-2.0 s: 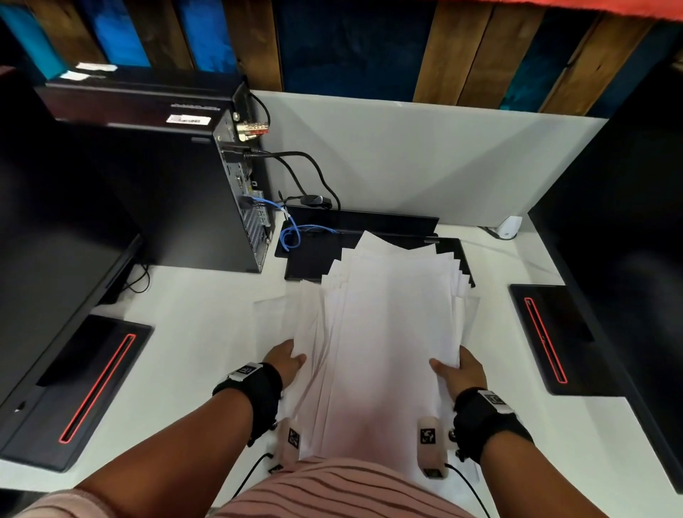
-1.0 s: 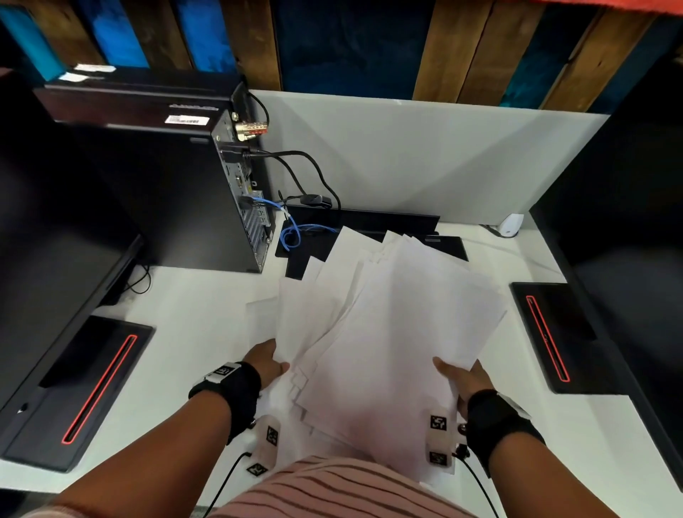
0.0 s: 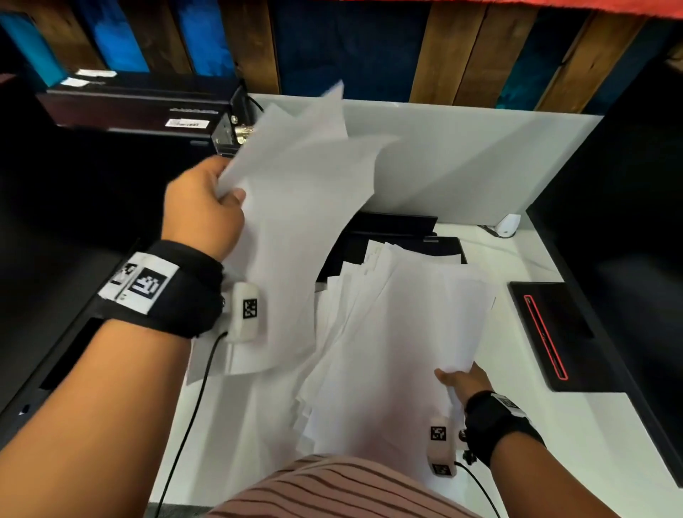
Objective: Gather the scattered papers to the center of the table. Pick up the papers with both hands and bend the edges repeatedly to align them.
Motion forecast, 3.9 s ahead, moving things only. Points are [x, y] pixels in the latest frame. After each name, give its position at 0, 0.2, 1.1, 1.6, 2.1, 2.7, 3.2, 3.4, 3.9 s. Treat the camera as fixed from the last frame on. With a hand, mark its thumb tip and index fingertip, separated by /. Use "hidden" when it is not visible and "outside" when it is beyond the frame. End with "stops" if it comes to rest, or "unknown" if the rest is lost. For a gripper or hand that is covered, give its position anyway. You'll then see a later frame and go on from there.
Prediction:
stack of white paper sheets: [395, 352] [403, 357] [399, 359] [401, 356] [399, 348] [380, 357] [359, 353] [347, 352] [358, 359]
small bunch of white paper sheets: [290, 230] [319, 228] hidden hidden hidden hidden hidden hidden hidden
left hand: [237, 186]/[241, 164] [259, 202]/[256, 185] [326, 309]/[318, 311] [355, 312]/[346, 322] [265, 358]/[249, 355] [288, 337]/[278, 330] [302, 347]/[273, 342] [307, 348]/[272, 339] [307, 352]/[288, 352]
right hand: [434, 373]/[447, 363] [442, 377]/[452, 362] [434, 392]/[448, 371] [423, 384]/[436, 368] [429, 379]/[445, 384] [421, 369]/[432, 359] [396, 365]/[411, 348] [384, 364]/[402, 318] [396, 362]/[421, 331]

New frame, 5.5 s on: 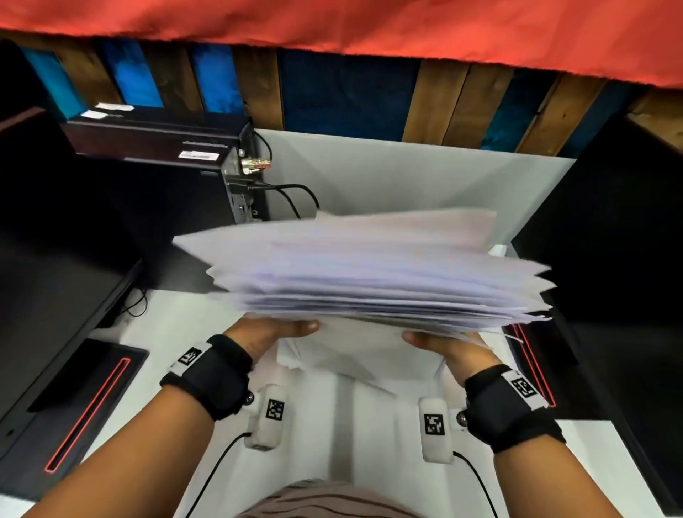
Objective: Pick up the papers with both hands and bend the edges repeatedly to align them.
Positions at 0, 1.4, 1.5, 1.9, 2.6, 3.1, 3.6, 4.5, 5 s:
stack of white paper sheets: [365, 299] [366, 281] [365, 282] [358, 276] [348, 278] [366, 278] [354, 256] [358, 272] [356, 261]
left hand: [316, 322]/[308, 300] [319, 316]/[309, 279] [318, 317]/[309, 279] [317, 317]/[306, 277] [318, 320]/[311, 283] [324, 325]/[320, 289] [300, 285]/[289, 256] [308, 288]/[301, 269] [310, 268]/[295, 241]
right hand: [405, 334]/[413, 315] [419, 283]/[510, 234] [415, 280]/[452, 238] [414, 275]/[423, 252] [330, 283]/[346, 239] [317, 294]/[323, 267] [394, 311]/[482, 249] [395, 314]/[401, 314] [396, 279]/[423, 249]

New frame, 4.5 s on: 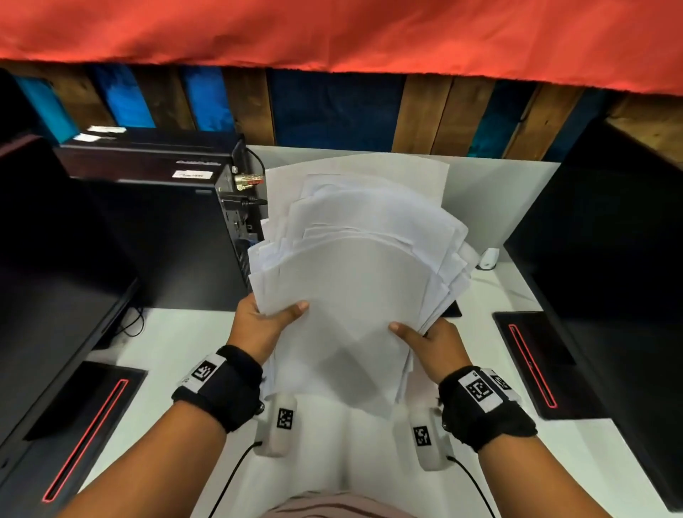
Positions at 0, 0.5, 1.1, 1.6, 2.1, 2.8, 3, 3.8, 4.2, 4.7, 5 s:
stack of white paper sheets: [354, 283] [352, 273] [349, 268] [347, 271] [341, 281] [343, 288] [348, 277] [351, 283] [351, 259] [357, 264] [355, 281]
left hand: [306, 301]/[298, 283] [307, 282]/[291, 255] [298, 227]/[283, 217] [280, 234]/[271, 217] [265, 248]/[266, 223] [297, 279]/[276, 249] [303, 269]/[284, 239] [299, 278]/[272, 237] [304, 285]/[285, 262] [301, 276]/[289, 254] [310, 290]/[287, 261]
right hand: [393, 323]/[399, 322] [392, 288]/[417, 257] [416, 251]/[433, 236] [415, 255]/[438, 247] [429, 260]/[458, 224] [394, 286]/[422, 246] [412, 270]/[423, 238] [391, 310]/[405, 278] [391, 285]/[405, 272] [407, 283]/[429, 257] [405, 286]/[471, 245]

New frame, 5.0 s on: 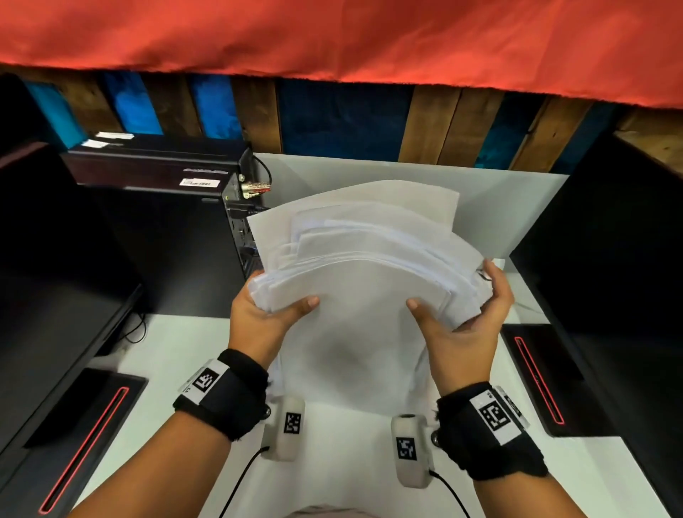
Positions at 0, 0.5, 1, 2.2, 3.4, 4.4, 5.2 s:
left hand: [316, 302]/[294, 272] [313, 332]/[301, 294] [312, 337]/[301, 298] [309, 313]/[293, 282] [302, 230]/[298, 221] [339, 227]/[285, 217] [314, 233]/[245, 204]
right hand: [414, 301]/[482, 260] [421, 287]/[447, 255] [342, 287]/[357, 241] [403, 319]/[423, 287] [405, 325]/[426, 291] [404, 326]/[421, 296] [403, 326]/[421, 296]

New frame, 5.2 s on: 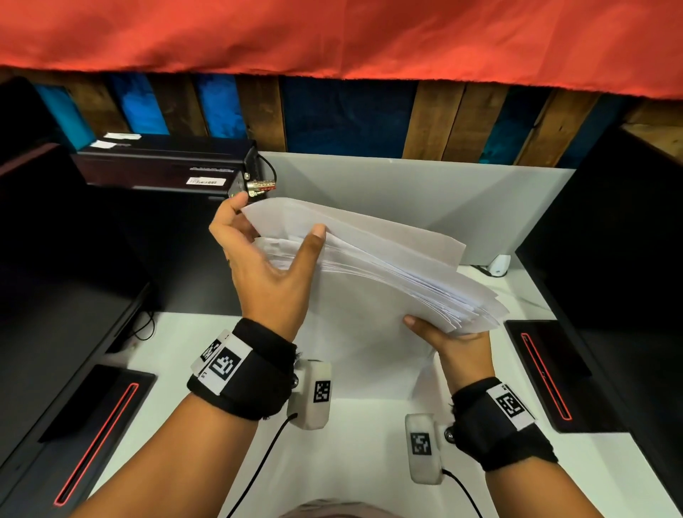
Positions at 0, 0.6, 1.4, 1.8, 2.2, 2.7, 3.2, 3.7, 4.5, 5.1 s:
stack of white paper sheets: [371, 297] [374, 296] [370, 296] [374, 287] [368, 293] [365, 273] [373, 292] [370, 293] [364, 290] [375, 282]
left hand: [320, 228]/[251, 201] [329, 241]/[329, 232] [304, 294]/[252, 225] [314, 304]/[303, 269] [318, 305]/[310, 277] [325, 298]/[311, 272] [330, 301]/[316, 264] [332, 315]/[321, 271] [331, 309]/[320, 275] [327, 305]/[318, 281]
right hand: [408, 321]/[426, 291] [411, 319]/[429, 284] [422, 307]/[437, 285] [426, 302]/[435, 282] [412, 302]/[431, 271] [413, 300]/[428, 276] [431, 289]/[454, 256] [419, 280]/[434, 253] [354, 247]/[349, 251] [306, 271]/[294, 251]

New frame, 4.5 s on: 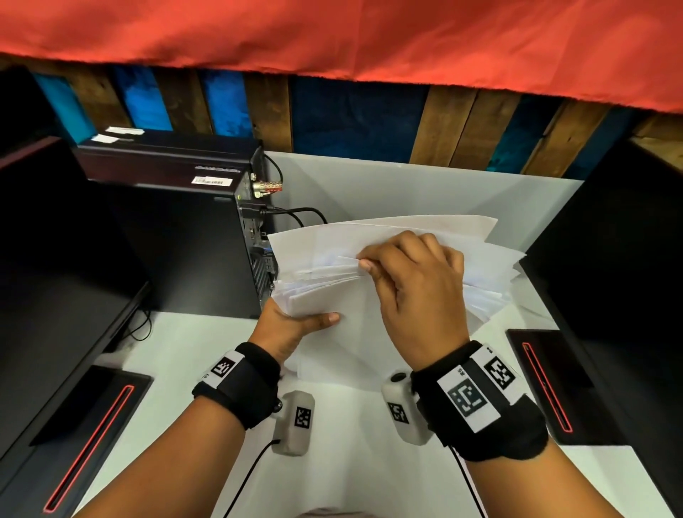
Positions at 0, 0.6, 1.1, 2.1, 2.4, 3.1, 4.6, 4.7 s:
stack of white paper sheets: [374, 299] [385, 291] [374, 300] [389, 295] [396, 298] [395, 311] [366, 398] [354, 407]
left hand: [338, 316]/[327, 281] [333, 313]/[325, 287] [336, 316]/[327, 283] [332, 319]/[323, 284] [337, 324]/[330, 290] [337, 328]/[323, 310] [288, 371]/[270, 372] [285, 371]/[270, 373]
right hand: [368, 256]/[361, 260] [317, 279]/[305, 258] [446, 229]/[464, 200] [509, 241]/[509, 233] [515, 245]/[514, 236] [490, 252]/[492, 238] [432, 321]/[434, 318] [410, 346]/[422, 338]

